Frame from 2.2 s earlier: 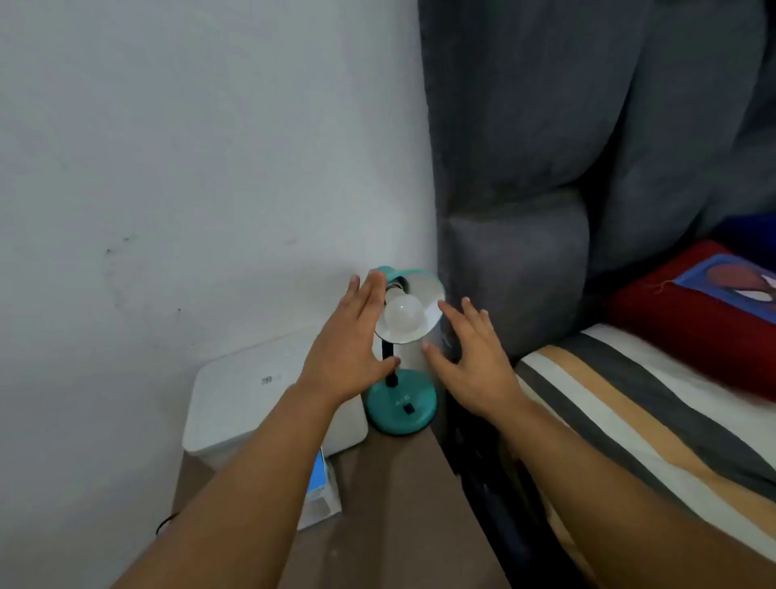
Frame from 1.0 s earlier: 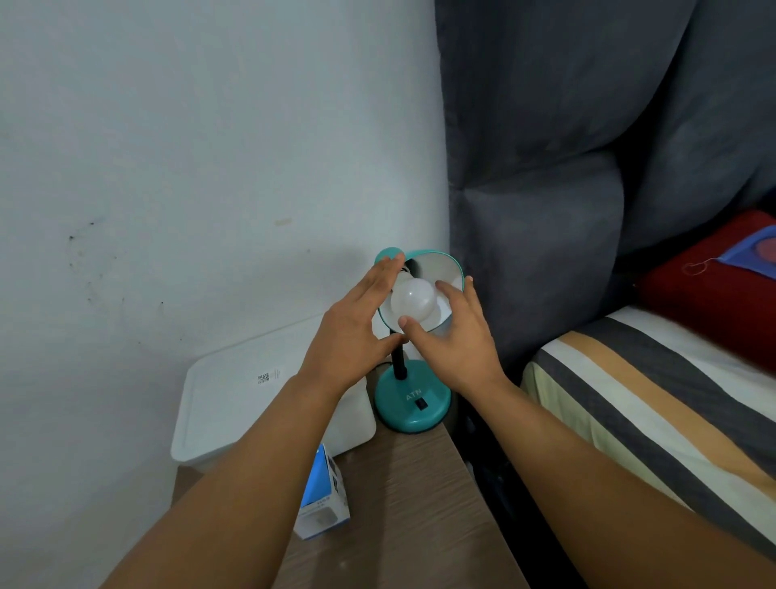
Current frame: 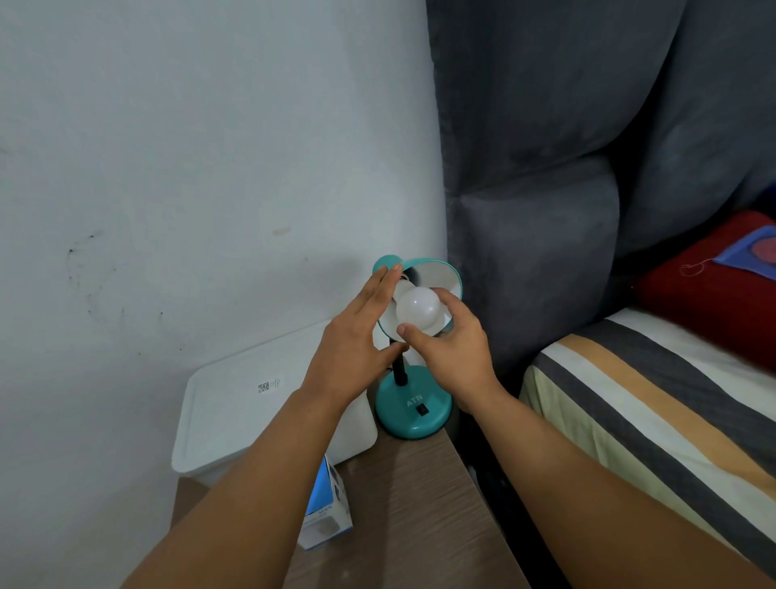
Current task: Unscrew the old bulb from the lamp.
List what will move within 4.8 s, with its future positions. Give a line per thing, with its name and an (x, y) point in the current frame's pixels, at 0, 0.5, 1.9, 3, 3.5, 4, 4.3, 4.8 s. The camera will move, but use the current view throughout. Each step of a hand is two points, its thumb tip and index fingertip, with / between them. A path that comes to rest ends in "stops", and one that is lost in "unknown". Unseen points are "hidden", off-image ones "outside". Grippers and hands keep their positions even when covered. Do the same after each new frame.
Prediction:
right hand: (402, 324)/(422, 292) (400, 312)/(424, 292) (395, 317)/(427, 298) (395, 314)/(421, 310) (399, 304)/(423, 302) (392, 316)/(430, 293) (399, 330)/(429, 284) (394, 329)/(428, 286)

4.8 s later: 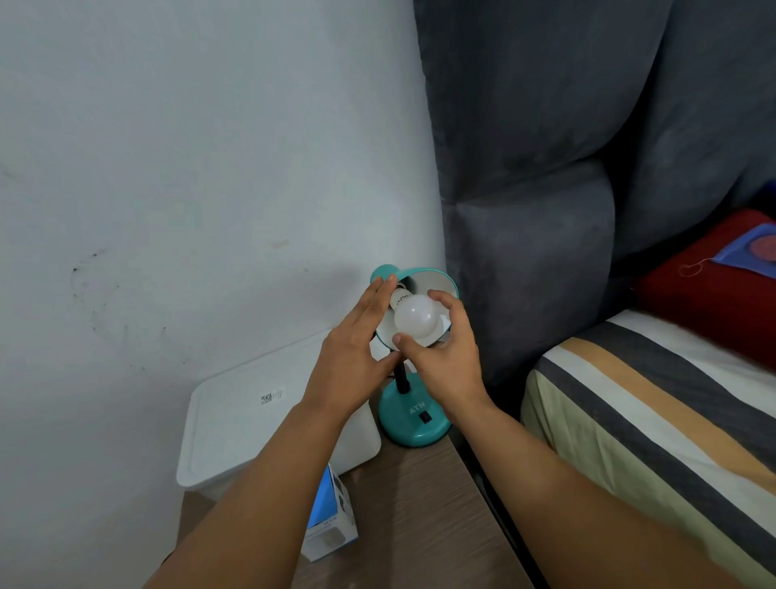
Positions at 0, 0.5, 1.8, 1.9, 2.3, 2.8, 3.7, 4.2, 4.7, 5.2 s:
right hand: (394, 338)/(426, 294) (386, 331)/(429, 295) (388, 333)/(429, 294) (391, 327)/(427, 302) (394, 321)/(426, 301) (395, 330)/(425, 303) (393, 328)/(424, 302) (397, 334)/(426, 301) (399, 333)/(424, 303) (401, 339)/(429, 298)

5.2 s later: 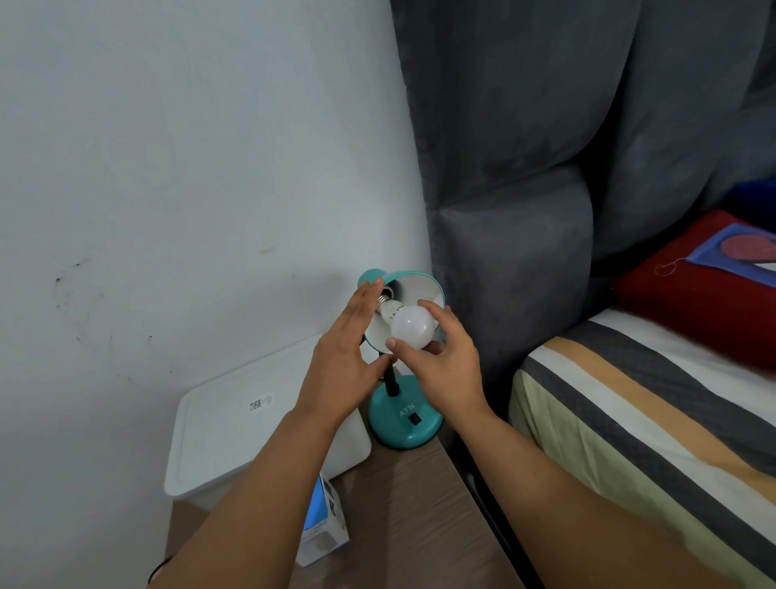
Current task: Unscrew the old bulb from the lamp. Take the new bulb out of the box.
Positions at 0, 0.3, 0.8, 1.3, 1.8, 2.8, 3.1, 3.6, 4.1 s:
white light bulb: (410, 324) (418, 330) (464, 432) (440, 474) (419, 471) (417, 474) (408, 488) (393, 493) (393, 493)
blue and white bulb box: (321, 521) (321, 521) (321, 521) (321, 521) (321, 521) (321, 521) (321, 521) (321, 521) (306, 515)
left hand: (396, 352)/(378, 275) (397, 360)/(366, 277) (404, 465)/(360, 403) (427, 514)/(391, 463) (425, 511)/(384, 468) (427, 523)/(384, 477) (407, 583)/(370, 528) (324, 575)/(257, 554) (333, 527)/(286, 520)
right hand: (387, 342)/(415, 302) (398, 354)/(425, 308) (443, 450)/(467, 394) (431, 498)/(448, 447) (415, 492)/(428, 452) (418, 501)/(439, 444) (410, 508)/(422, 463) (330, 540)/(330, 497) (341, 508)/(323, 479)

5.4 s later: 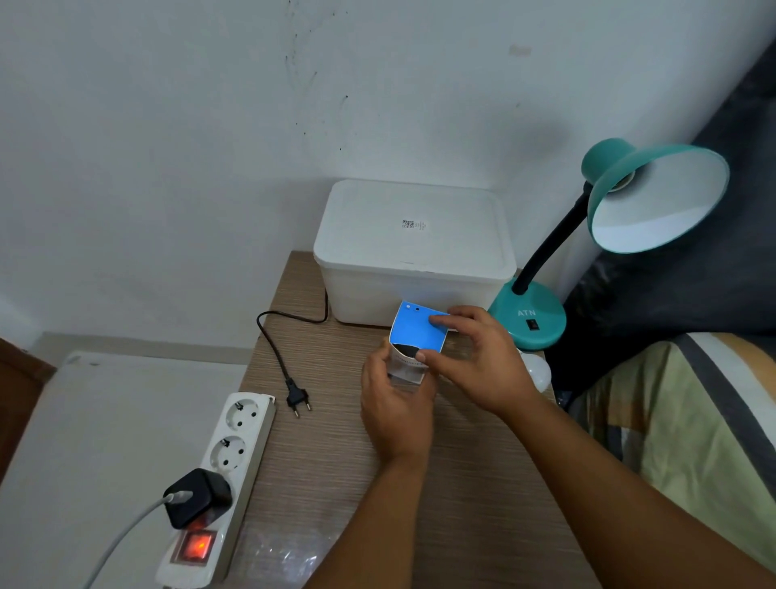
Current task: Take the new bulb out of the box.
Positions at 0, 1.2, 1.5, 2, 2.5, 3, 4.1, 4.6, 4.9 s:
white light bulb: hidden (418, 333) (418, 333) (418, 337) (418, 340) (423, 338) (442, 374) (459, 365) (526, 365)
blue and white bulb box: (416, 341) (417, 344) (419, 340) (418, 342) (419, 344) (423, 341) (416, 346) (417, 348) (426, 360)
left hand: (432, 364)/(393, 346) (445, 369)/(395, 346) (447, 369)/(395, 345) (444, 371)/(395, 350) (443, 375)/(397, 353) (446, 375)/(401, 351) (443, 381)/(400, 353) (447, 399)/(387, 353) (434, 407)/(370, 362)
right hand: (420, 352)/(430, 319) (444, 321)/(432, 300) (444, 319)/(441, 297) (411, 352)/(424, 318) (410, 352)/(424, 322) (416, 353)/(428, 322) (446, 374)/(451, 349) (460, 369)/(472, 343) (518, 380)/(538, 323)

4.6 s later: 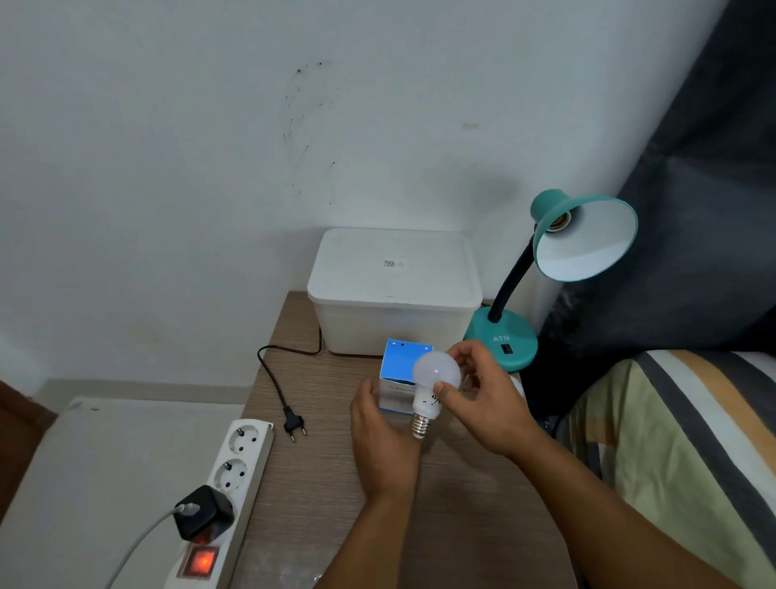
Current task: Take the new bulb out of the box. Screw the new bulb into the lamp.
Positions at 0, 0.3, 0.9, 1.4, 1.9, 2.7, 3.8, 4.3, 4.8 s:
white light bulb: (434, 383) (486, 377) (641, 303) (597, 250) (587, 246) (573, 244) (570, 245) (571, 244) (579, 241)
left hand: (429, 417)/(374, 377) (415, 422)/(357, 383) (542, 326)/(522, 237) (562, 282)/(572, 183) (560, 279)/(583, 182) (556, 270)/(576, 190) (549, 278)/(581, 191) (552, 276)/(585, 191) (545, 278)/(585, 193)
right hand: (435, 386)/(444, 362) (480, 391)/(493, 341) (618, 323)/(677, 294) (572, 274)/(623, 236) (563, 264)/(608, 234) (549, 260)/(600, 230) (558, 270)/(587, 228) (561, 273)/(583, 229) (571, 242)/(610, 223)

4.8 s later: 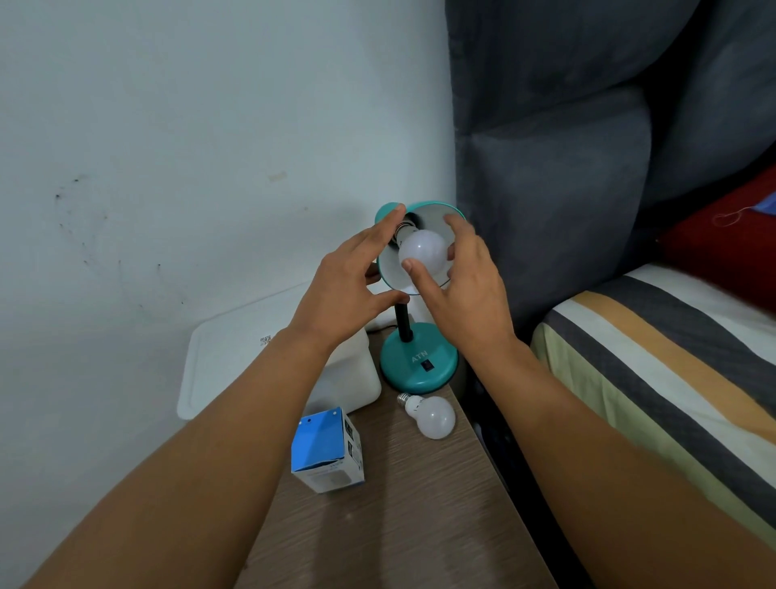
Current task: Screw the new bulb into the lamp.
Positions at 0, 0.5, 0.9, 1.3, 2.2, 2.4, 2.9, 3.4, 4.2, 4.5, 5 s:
right hand: (410, 258)/(442, 221) (405, 271)/(441, 236) (410, 280)/(426, 229) (406, 268)/(422, 224) (402, 280)/(416, 229) (402, 277)/(427, 232) (405, 271)/(425, 223) (401, 285)/(415, 233) (404, 262)/(439, 229) (399, 273)/(425, 223) (409, 254)/(435, 251)

